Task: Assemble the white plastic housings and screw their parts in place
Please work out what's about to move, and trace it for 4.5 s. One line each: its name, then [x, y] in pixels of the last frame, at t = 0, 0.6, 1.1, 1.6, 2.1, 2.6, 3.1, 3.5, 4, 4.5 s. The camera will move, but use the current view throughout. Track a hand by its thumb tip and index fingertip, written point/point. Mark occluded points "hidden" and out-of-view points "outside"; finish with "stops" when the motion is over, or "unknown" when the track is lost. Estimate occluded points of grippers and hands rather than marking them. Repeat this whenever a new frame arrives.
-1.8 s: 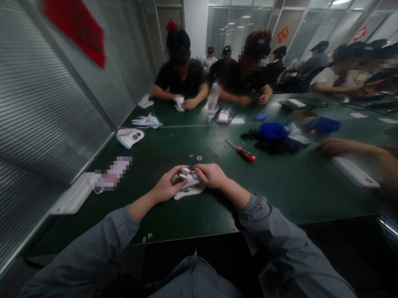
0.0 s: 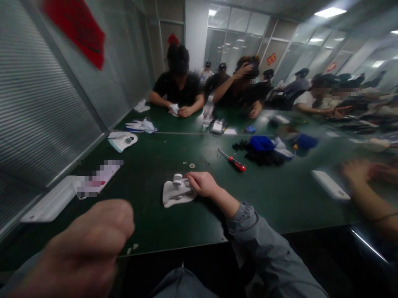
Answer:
white plastic housing: [178, 191] [178, 190] [177, 190] [178, 189] [181, 189] [183, 185] [182, 182] [184, 182] [173, 177] [170, 178]
right hand: [188, 178]/[185, 179] [188, 178]/[184, 179] [188, 178]/[184, 179] [188, 178]/[184, 179] [188, 177]/[187, 179] [188, 175]/[189, 178] [187, 176]/[187, 176] [189, 173]/[188, 174] [193, 174]/[191, 165] [191, 176]/[190, 172]

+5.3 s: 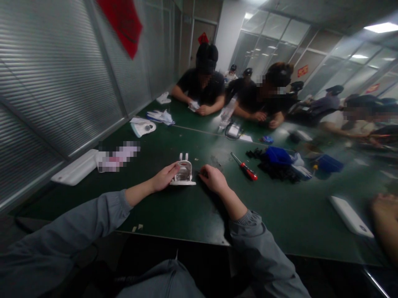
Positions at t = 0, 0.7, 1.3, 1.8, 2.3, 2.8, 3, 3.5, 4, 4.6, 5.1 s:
white plastic housing: [183, 172] [185, 178] [185, 180] [185, 182] [185, 181] [184, 180] [183, 177] [179, 172] [182, 177] [185, 180] [185, 181]
left hand: [180, 166]/[188, 164] [183, 172]/[190, 168] [183, 175]/[191, 168] [182, 181]/[190, 169] [181, 179]/[190, 169] [180, 176]/[188, 167] [180, 175]/[187, 166] [177, 169]/[182, 160] [179, 177]/[187, 165] [182, 181]/[191, 170] [182, 181]/[191, 171]
right hand: [201, 175]/[201, 173] [191, 181]/[189, 177] [190, 181]/[190, 179] [190, 181]/[191, 179] [189, 178]/[195, 176] [200, 179]/[193, 180] [199, 183]/[190, 181] [196, 184]/[188, 175] [192, 186]/[186, 175] [186, 186]/[189, 184] [185, 192]/[185, 188]

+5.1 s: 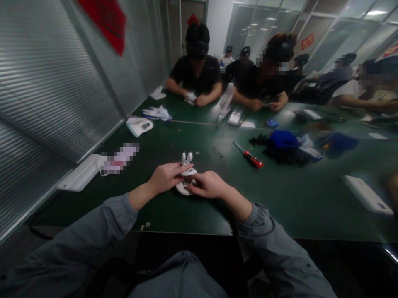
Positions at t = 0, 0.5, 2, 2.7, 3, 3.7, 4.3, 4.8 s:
right hand: [188, 187]/[188, 183] [190, 188]/[190, 183] [196, 174]/[194, 172] [192, 175]/[192, 174] [191, 172]/[194, 168] [187, 176]/[193, 170] stops

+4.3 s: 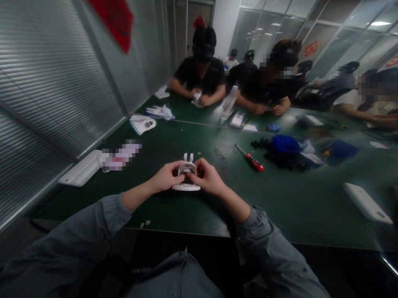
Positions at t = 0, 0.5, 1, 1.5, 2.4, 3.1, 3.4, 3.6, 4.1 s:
white plastic housing: [187, 175] [187, 173] [187, 175] [182, 165] stops
left hand: [186, 177]/[191, 167] [185, 175]/[192, 165] [185, 175]/[192, 166] [179, 165]/[183, 154] [182, 164]/[184, 157] [180, 167]/[186, 157] stops
right hand: [188, 175]/[195, 171] [188, 174]/[196, 172] [188, 174]/[193, 174] [225, 158]/[225, 154] [216, 156]/[215, 156] [187, 166]/[186, 165] [184, 166]/[184, 165] [184, 166]/[185, 166] [183, 165]/[185, 161]

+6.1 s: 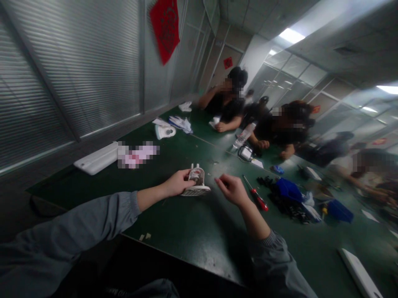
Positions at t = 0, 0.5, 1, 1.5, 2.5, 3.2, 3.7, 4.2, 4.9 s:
white plastic housing: [196, 181] [189, 169] [185, 161] [187, 161] stops
red and black screwdriver: [258, 197] [257, 196] [236, 191] [216, 198] [205, 197] [205, 196] [206, 195] stops
left hand: [197, 183]/[201, 175] [192, 167]/[190, 160] [185, 160]/[184, 152] [187, 163]/[187, 155] [188, 165]/[190, 158] stops
right hand: [216, 181]/[220, 188] [256, 195]/[263, 195] [234, 194]/[233, 186] [215, 202]/[214, 193] [204, 208]/[205, 194] [204, 208]/[204, 194] [208, 205]/[215, 187] stops

